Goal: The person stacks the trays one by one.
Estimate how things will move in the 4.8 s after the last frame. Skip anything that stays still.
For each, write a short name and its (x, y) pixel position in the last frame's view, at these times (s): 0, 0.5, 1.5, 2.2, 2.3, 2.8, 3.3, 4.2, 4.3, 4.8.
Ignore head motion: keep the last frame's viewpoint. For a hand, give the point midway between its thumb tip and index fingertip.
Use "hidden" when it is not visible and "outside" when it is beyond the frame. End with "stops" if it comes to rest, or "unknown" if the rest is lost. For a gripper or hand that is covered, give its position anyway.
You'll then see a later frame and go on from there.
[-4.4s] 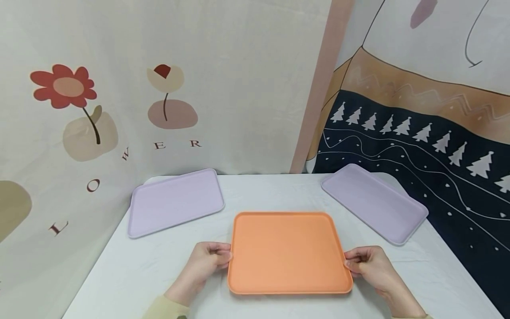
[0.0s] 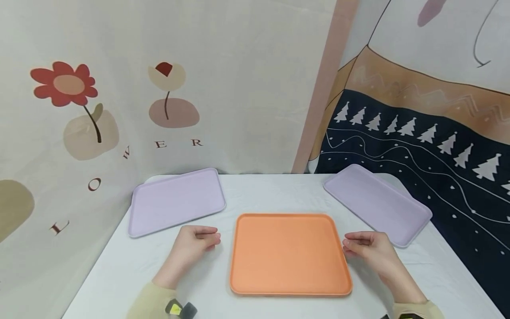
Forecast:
left hand: (210, 236) (186, 224) (139, 210) (120, 214) (120, 215) (120, 219) stops
right hand: (339, 241) (320, 217) (259, 195) (233, 192) (231, 192) (223, 198) stops

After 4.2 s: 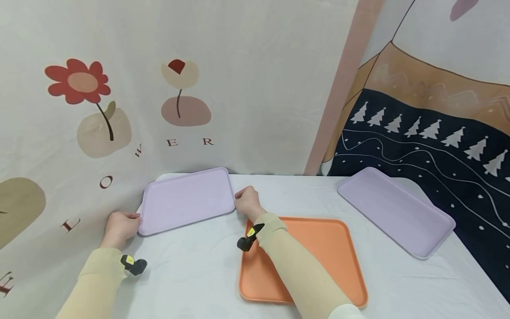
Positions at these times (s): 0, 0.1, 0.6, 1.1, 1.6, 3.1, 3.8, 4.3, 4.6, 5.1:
lilac tray: (187, 201) (187, 200) (191, 199) (197, 194) (207, 189) (244, 188) (257, 190) (265, 192) (268, 193) (274, 195)
left hand: (129, 219) (129, 221) (130, 218) (135, 211) (144, 206) (177, 200) (188, 201) (196, 202) (199, 202) (204, 204)
right hand: (229, 200) (229, 200) (232, 199) (241, 198) (253, 195) (296, 205) (310, 210) (319, 214) (322, 217) (330, 221)

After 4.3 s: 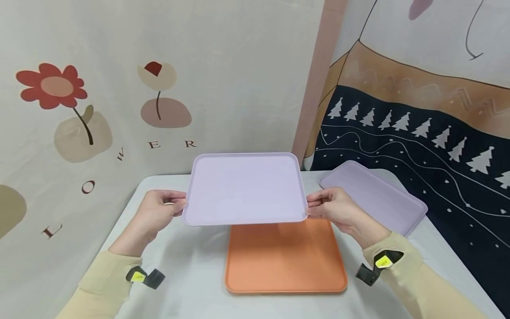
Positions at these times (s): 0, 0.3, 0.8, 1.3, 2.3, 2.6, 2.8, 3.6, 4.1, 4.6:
lilac tray: (246, 188) (249, 189) (255, 191) (262, 194) (271, 202) (275, 207) (277, 208) (285, 224) (286, 231) (284, 237)
left hand: (179, 201) (181, 201) (187, 203) (193, 206) (202, 214) (205, 217) (208, 220) (215, 235) (216, 243) (217, 249)
right hand: (299, 207) (302, 209) (309, 212) (317, 216) (328, 226) (330, 231) (333, 234) (342, 251) (343, 258) (342, 264)

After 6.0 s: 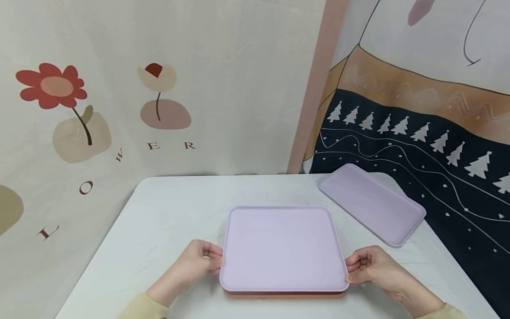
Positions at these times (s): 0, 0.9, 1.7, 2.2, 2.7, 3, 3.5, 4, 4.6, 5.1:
left hand: (215, 262) (216, 264) (217, 266) (217, 267) (217, 267) (218, 267) (218, 265) (217, 249) (226, 225) (235, 211)
right hand: (340, 276) (338, 279) (338, 280) (339, 281) (338, 280) (338, 280) (338, 278) (339, 268) (350, 258) (362, 251)

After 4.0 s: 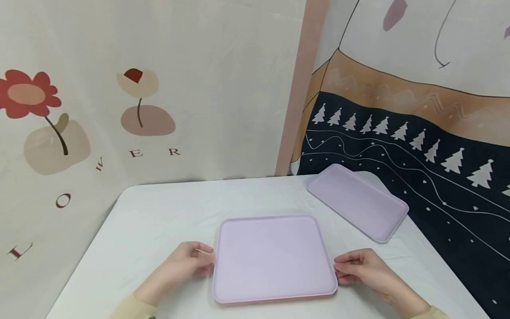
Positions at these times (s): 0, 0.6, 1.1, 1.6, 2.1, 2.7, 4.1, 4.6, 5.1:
left hand: (206, 257) (215, 232) (223, 216) (238, 203) (247, 193) (262, 187) (293, 186) (295, 183) (301, 185)
right hand: (329, 268) (339, 257) (350, 249) (360, 244) (365, 239) (373, 242) (387, 239) stops

